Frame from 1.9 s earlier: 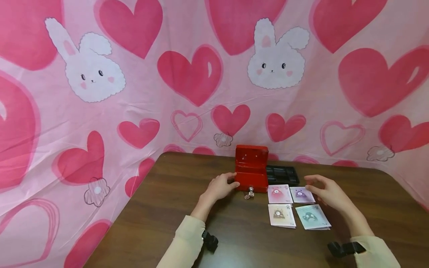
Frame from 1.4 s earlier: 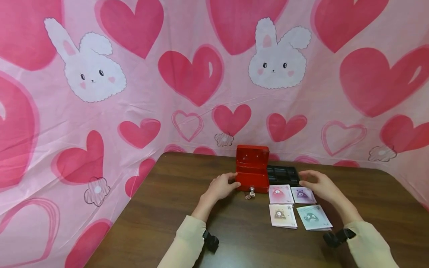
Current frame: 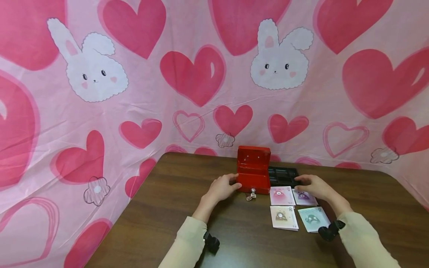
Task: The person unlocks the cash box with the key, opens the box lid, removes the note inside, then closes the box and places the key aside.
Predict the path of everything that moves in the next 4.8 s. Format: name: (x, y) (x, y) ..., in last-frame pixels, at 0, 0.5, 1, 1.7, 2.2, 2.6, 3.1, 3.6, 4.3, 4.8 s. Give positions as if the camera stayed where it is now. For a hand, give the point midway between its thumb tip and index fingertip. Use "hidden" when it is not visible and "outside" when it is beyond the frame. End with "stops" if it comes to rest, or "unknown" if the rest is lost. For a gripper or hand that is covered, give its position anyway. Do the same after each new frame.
black plastic coin tray: (284, 176) (284, 176) (284, 176) (287, 175) (288, 175) (286, 177) (287, 176) (287, 176) (278, 175) (270, 174)
right hand: (297, 187) (299, 188) (301, 188) (303, 184) (305, 186) (304, 184) (304, 184) (303, 184) (294, 186) (286, 184)

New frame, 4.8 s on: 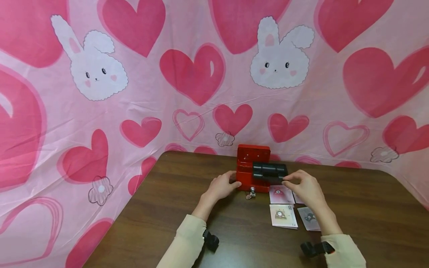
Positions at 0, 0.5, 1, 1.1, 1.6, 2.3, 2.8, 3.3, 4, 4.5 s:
black plastic coin tray: (270, 173) (261, 173) (254, 173) (253, 173) (253, 174) (254, 175) (252, 178) (252, 178) (256, 176) (256, 176)
left hand: (239, 179) (239, 180) (240, 180) (240, 180) (240, 180) (240, 181) (239, 183) (240, 182) (239, 176) (242, 163)
right hand: (286, 182) (276, 183) (267, 184) (266, 184) (266, 185) (266, 186) (265, 190) (267, 186) (274, 171) (275, 161)

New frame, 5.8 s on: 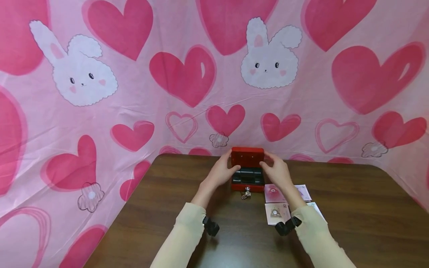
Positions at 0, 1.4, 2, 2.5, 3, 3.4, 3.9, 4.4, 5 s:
red metal cash box: (247, 165) (248, 173) stops
left hand: (237, 158) (234, 172) (235, 176) stops
right hand: (265, 157) (266, 174) (265, 179) stops

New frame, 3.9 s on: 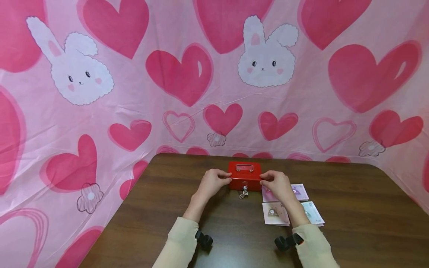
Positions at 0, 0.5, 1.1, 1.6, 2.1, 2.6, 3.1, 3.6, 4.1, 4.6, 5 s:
right hand: (262, 181) (262, 180) (262, 181) (261, 184) (252, 194) (247, 198) stops

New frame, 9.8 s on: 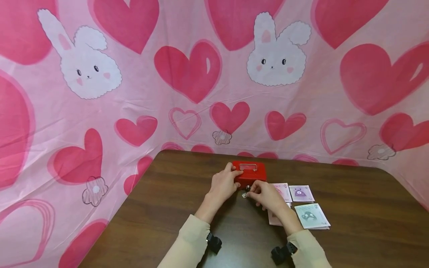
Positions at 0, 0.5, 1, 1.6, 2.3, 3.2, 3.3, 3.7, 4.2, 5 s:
small silver keys on a ring: (245, 194) (246, 194) (245, 195) (245, 195) (245, 195) (244, 203) (244, 204) (244, 211) stops
right hand: (250, 196) (250, 193) (248, 192) (248, 192) (247, 193) (245, 202) (245, 204) (244, 211) (246, 212) (244, 217)

